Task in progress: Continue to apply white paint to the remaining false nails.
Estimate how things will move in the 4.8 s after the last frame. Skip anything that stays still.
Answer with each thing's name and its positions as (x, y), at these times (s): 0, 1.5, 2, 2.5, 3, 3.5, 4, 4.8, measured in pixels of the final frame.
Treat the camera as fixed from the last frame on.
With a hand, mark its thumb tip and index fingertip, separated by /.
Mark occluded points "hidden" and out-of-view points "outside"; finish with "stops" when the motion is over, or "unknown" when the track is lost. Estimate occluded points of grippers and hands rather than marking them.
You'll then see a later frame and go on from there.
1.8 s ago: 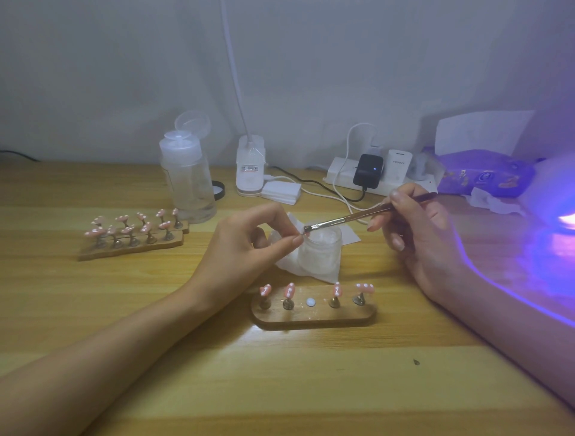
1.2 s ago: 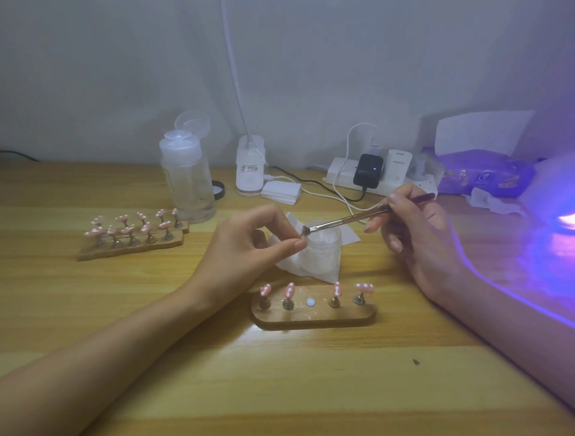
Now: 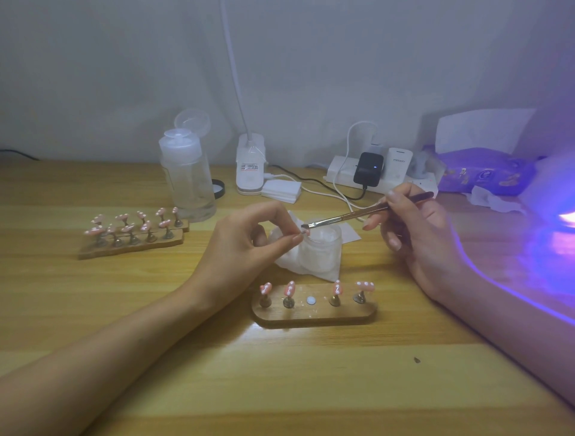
thin rose-gold nail brush: (367, 211) (372, 212) (370, 212) (370, 214) (367, 201) (375, 204) (378, 206) (371, 210)
left hand: (301, 237)/(290, 242) (303, 241)/(292, 244) (305, 243)/(292, 246) (306, 243)/(293, 246) (301, 238)/(292, 243) (299, 227)/(294, 232) (300, 229)/(296, 230) (298, 235)/(293, 237)
right hand: (386, 188)/(390, 205) (392, 190)/(393, 206) (388, 189)/(390, 206) (387, 192)/(390, 207) (368, 176)/(374, 195) (387, 173)/(397, 191) (402, 180)/(397, 199) (391, 188)/(391, 206)

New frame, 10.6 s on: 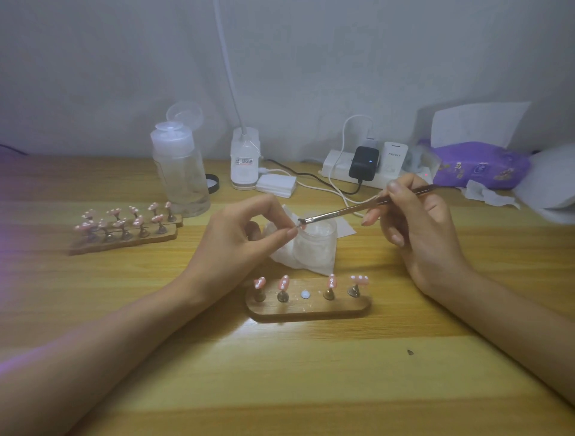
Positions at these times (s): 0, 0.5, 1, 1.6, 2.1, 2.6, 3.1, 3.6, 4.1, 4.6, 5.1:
thin rose-gold nail brush: (367, 205) (372, 201) (367, 206) (370, 205) (366, 203) (371, 200) (369, 206) (368, 204) (369, 205) (381, 203) (400, 203)
right hand: (390, 179)/(389, 198) (395, 179)/(393, 196) (387, 184)/(386, 200) (389, 182)/(389, 198) (388, 179)/(386, 197) (395, 178)/(392, 195) (389, 183)/(385, 200) (392, 180)/(390, 197) (390, 181)/(387, 199) (403, 176)/(400, 193) (421, 186)/(420, 182)

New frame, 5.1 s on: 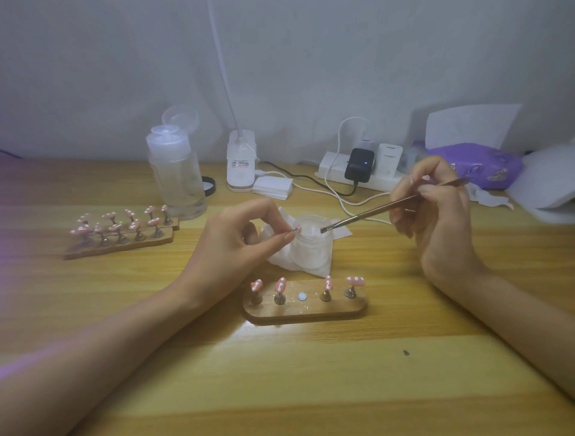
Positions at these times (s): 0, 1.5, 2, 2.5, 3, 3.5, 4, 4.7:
thin rose-gold nail brush: (394, 205) (362, 208) (361, 209) (362, 207) (365, 210) (371, 208) (377, 207) (370, 211)
pink dotted false nail on metal stand: (296, 230) (296, 228) (296, 229) (296, 229) (296, 229) (269, 194) (331, 274) (306, 290)
left hand: (293, 235)/(280, 240) (292, 234)/(280, 240) (291, 235)/(281, 241) (292, 236)/(281, 242) (291, 236)/(280, 242) (272, 201)/(271, 202) (334, 281)/(333, 273) (321, 293)/(316, 291)
right hand: (415, 188)/(414, 184) (386, 183)/(382, 202) (384, 186)/(379, 203) (389, 179)/(385, 199) (386, 184)/(383, 202) (394, 181)/(391, 200) (398, 182)/(392, 200) (392, 182)/(385, 200)

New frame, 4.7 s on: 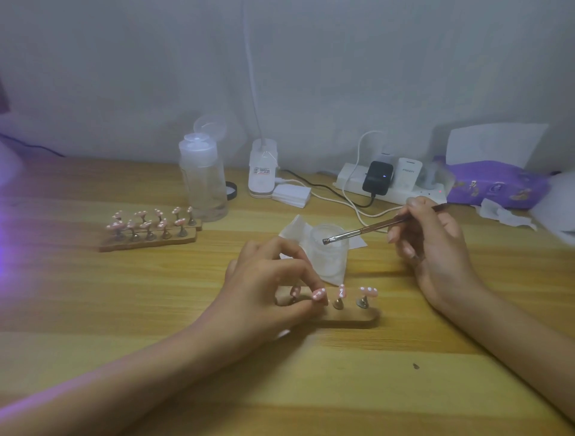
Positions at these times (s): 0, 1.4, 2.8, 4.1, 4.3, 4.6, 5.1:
pink dotted false nail on metal stand: (340, 298) (347, 310) (301, 221) (312, 237) stops
left hand: (334, 301)/(329, 299) (343, 299)/(339, 304) (300, 225)/(302, 223) (309, 242)/(299, 242) stops
right hand: (409, 196)/(402, 215) (407, 197)/(401, 214) (411, 185)/(406, 205) (398, 200)/(400, 215) stops

